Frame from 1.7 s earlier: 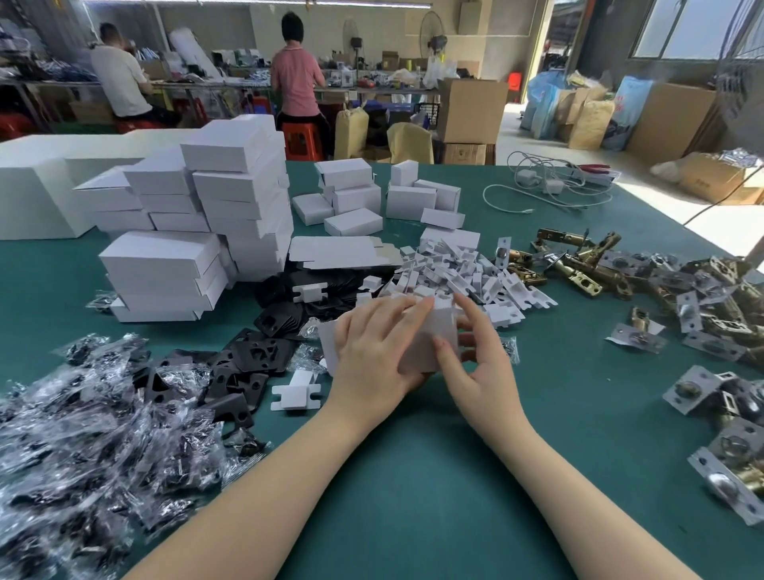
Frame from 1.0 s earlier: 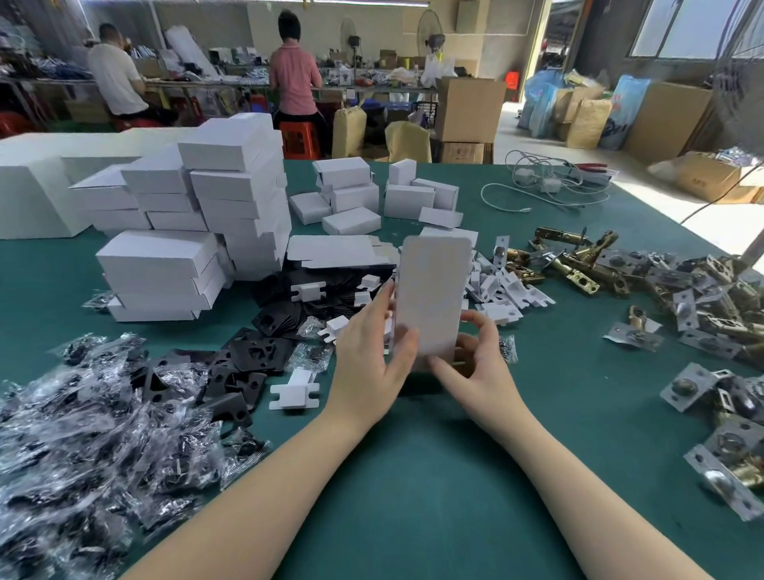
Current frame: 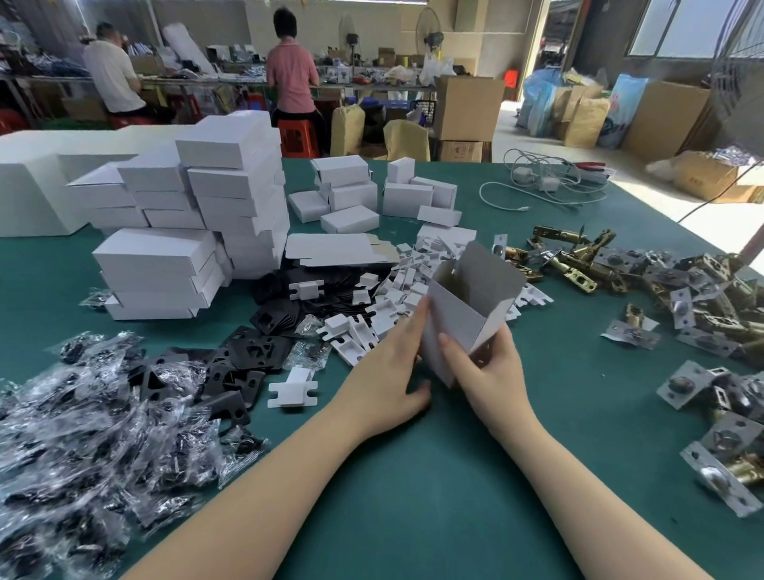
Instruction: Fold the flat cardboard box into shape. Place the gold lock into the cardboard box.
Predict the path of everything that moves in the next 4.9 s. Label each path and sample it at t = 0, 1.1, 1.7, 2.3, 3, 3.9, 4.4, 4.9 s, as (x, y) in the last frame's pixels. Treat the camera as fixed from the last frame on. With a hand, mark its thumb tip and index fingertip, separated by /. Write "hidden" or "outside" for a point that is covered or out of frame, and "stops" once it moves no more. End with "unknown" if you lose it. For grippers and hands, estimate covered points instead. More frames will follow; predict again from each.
white cardboard box: (468, 313) (426, 339) (437, 332) (437, 334) (432, 329) (419, 335) (422, 324) (422, 322)
gold lock latch: (632, 326) (632, 326) (629, 333) (633, 349) (555, 295) hidden hidden hidden
left hand: (426, 381)/(429, 297) (429, 347)/(415, 318) (439, 351)/(427, 310) (439, 352)/(427, 314) (430, 348)/(422, 305) (428, 347)/(415, 311) (414, 335)/(413, 297) (418, 364)/(411, 311)
right hand: (443, 340)/(459, 318) (549, 281)/(571, 265) (613, 302)/(619, 303) (606, 321)/(627, 333) (561, 271)/(569, 269) (415, 287)/(427, 289) (422, 348)/(436, 327) (423, 347)/(431, 320)

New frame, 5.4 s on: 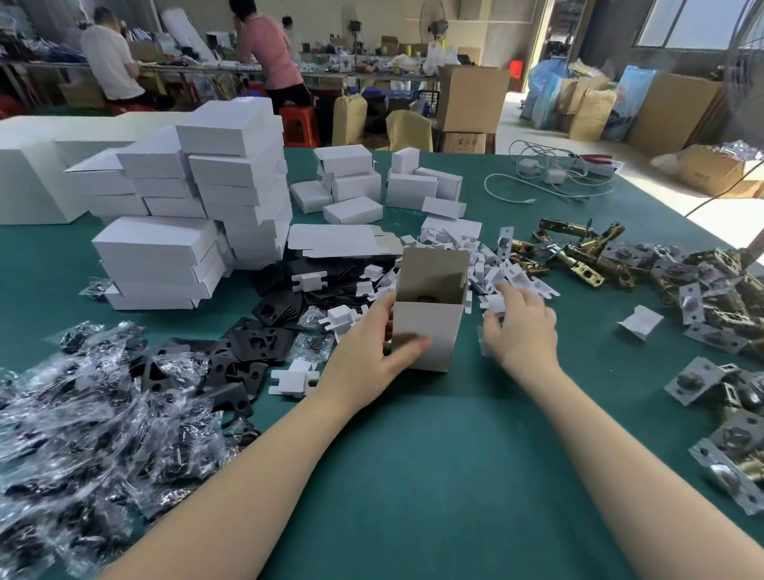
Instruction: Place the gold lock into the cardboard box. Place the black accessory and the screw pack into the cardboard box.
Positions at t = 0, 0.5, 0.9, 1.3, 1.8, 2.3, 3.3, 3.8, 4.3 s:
white plastic insert: (493, 304) (491, 307) (509, 285) (481, 228) (449, 281) hidden hidden hidden hidden
black strike plate: (258, 343) (258, 343) (258, 343) (258, 343) (258, 343) (256, 345) (252, 347) (294, 258) (337, 251)
left hand: (428, 335)/(420, 295) (423, 334)/(416, 299) (422, 333)/(420, 296) (421, 333)/(420, 297) (422, 332)/(419, 299) (353, 254)/(357, 245) (258, 340)/(257, 316) (293, 242)/(305, 235) (349, 250)/(347, 237)
right hand: (492, 311)/(498, 286) (500, 315)/(498, 303) (488, 276)/(490, 260) (475, 241)/(500, 195) (447, 285)/(439, 271) (420, 355)/(432, 317) stops

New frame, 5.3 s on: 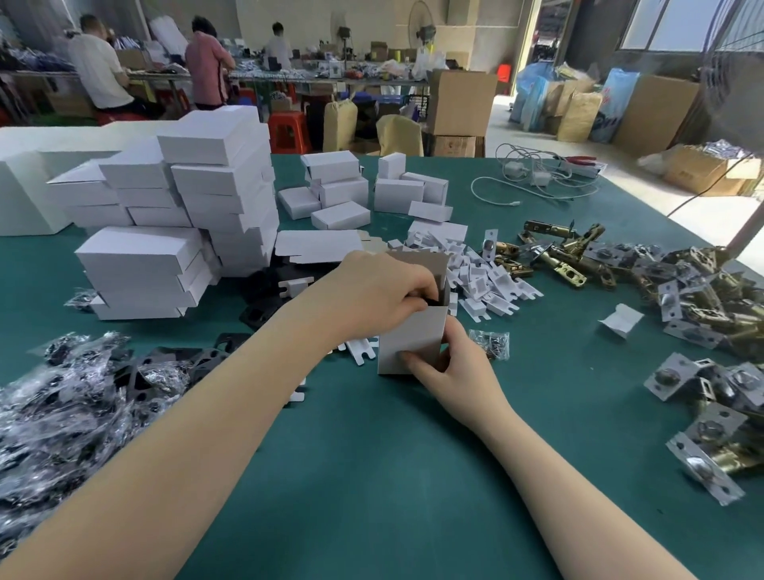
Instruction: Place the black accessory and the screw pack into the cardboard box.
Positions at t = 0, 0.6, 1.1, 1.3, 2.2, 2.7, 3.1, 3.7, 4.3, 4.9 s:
white cardboard box: (413, 331) (422, 316) (414, 328) (412, 330) (411, 335) (410, 340) (413, 341) (411, 344) (414, 336) (413, 336)
left hand: (427, 288)/(437, 291) (400, 322)/(407, 281) (396, 328)/(384, 276) (393, 323)/(399, 281) (387, 298)/(383, 253) (391, 314)/(403, 304) (400, 322)/(403, 305) (403, 300)/(408, 289) (247, 337)/(246, 330) (183, 349)/(180, 334)
right hand: (405, 356)/(417, 325) (416, 337)/(415, 324) (425, 336)/(449, 282) (424, 336)/(436, 290) (438, 306)/(439, 265) (425, 327)/(432, 311) (430, 324)/(431, 309) (440, 294)/(436, 297) (434, 270)/(429, 274) (438, 274)/(431, 278)

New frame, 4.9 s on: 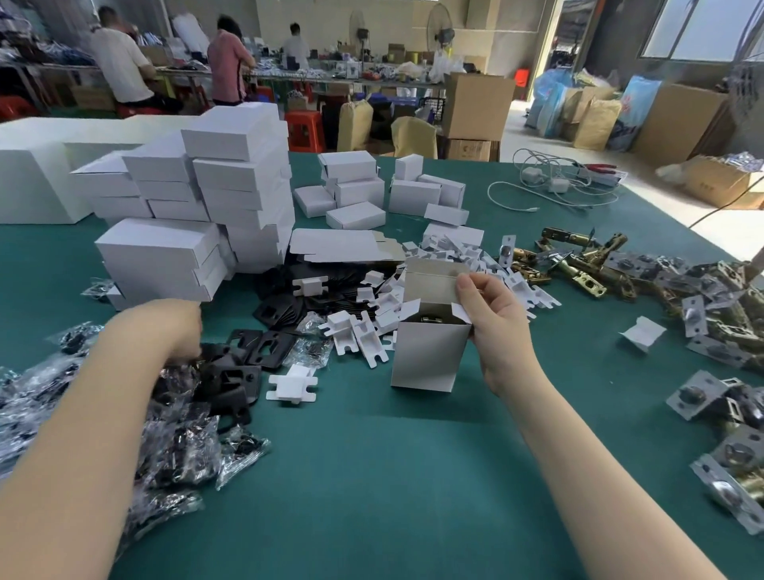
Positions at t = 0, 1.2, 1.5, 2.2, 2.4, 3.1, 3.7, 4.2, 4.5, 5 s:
clear screw pack: (179, 375) (264, 256) (380, 259) hidden hidden hidden hidden hidden hidden hidden
left hand: (196, 342)/(193, 327) (251, 239)/(260, 223) (379, 262)/(371, 245) (423, 289)/(435, 295) (423, 286)/(430, 291) (435, 292)/(439, 293) (453, 286)/(451, 288) (458, 290)/(457, 294) (430, 290)/(438, 299) (428, 315)/(430, 301)
right hand: (458, 278)/(450, 281) (458, 277)/(452, 280) (458, 275)/(451, 278) (455, 275)/(448, 280) (440, 276)/(440, 270) (467, 293)/(442, 270) (466, 292)/(441, 274) (466, 293)/(441, 278) (464, 287)/(441, 277) (435, 291)/(425, 289)

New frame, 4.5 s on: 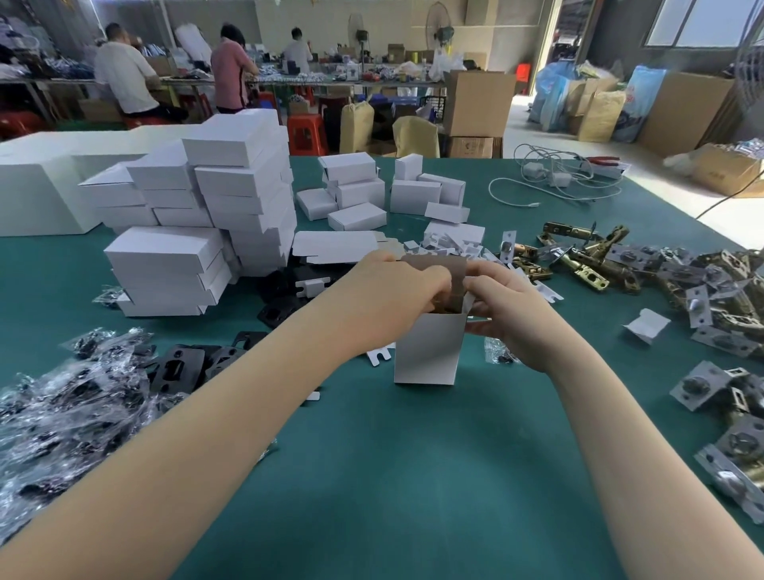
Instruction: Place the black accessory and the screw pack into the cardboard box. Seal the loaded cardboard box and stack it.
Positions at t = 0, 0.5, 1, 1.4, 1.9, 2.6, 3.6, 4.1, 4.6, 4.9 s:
white cardboard box: (430, 342) (431, 344) (415, 333) (413, 337) (412, 338) (411, 339) (418, 327) (283, 214) (150, 230) (155, 228)
left hand: (427, 287)/(436, 295) (426, 312)/(428, 298) (398, 298)/(414, 295) (395, 301)/(414, 281) (406, 303)/(414, 286) (403, 308)/(410, 305) (415, 357)/(405, 314) (306, 239)/(259, 226) (195, 227)/(192, 226) (191, 217)/(137, 248)
right hand: (461, 284)/(438, 274) (433, 288)/(423, 287) (433, 286)/(431, 272) (425, 294)/(432, 298) (422, 301)/(426, 290) (426, 308)/(425, 304) (409, 368)/(419, 318) (413, 340)/(437, 289) (410, 343)/(417, 305) (411, 345)/(411, 313)

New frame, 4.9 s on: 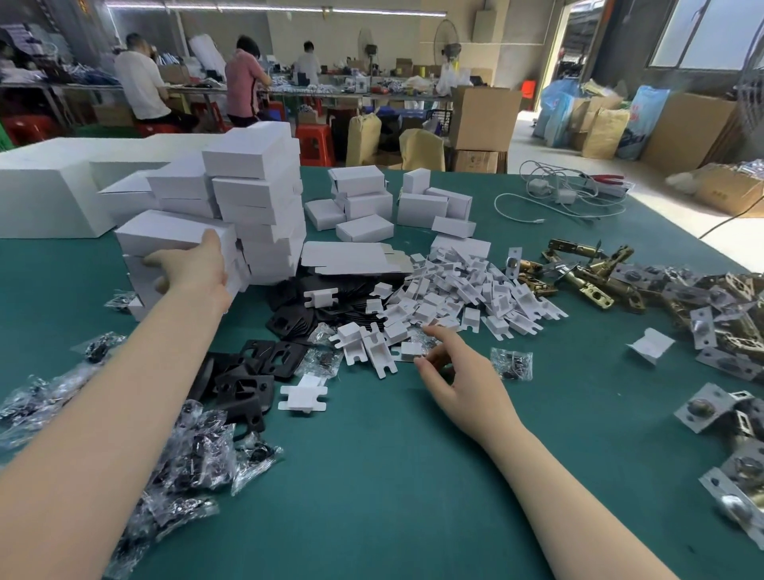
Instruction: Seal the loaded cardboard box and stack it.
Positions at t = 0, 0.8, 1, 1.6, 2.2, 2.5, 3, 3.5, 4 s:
white cardboard box: (171, 237) hidden hidden (287, 312) (276, 301) (282, 300) (272, 270) (272, 279) (263, 271)
white cardboard box: (141, 268) (141, 268) (141, 268) (247, 261) (213, 246) (223, 252) (194, 254) (200, 253) (190, 249)
left hand: (206, 228)/(152, 256) (327, 279)/(339, 266) (338, 284)/(332, 269) (285, 335)/(319, 283) (251, 292)/(282, 261) (247, 299)/(276, 282) (232, 275)/(278, 251) (224, 308)/(268, 282) (217, 288)/(259, 271)
right hand: (418, 359)/(419, 327) (415, 363)/(409, 346) (415, 363)/(410, 348) (418, 363)/(410, 355) (419, 365)/(411, 363) stops

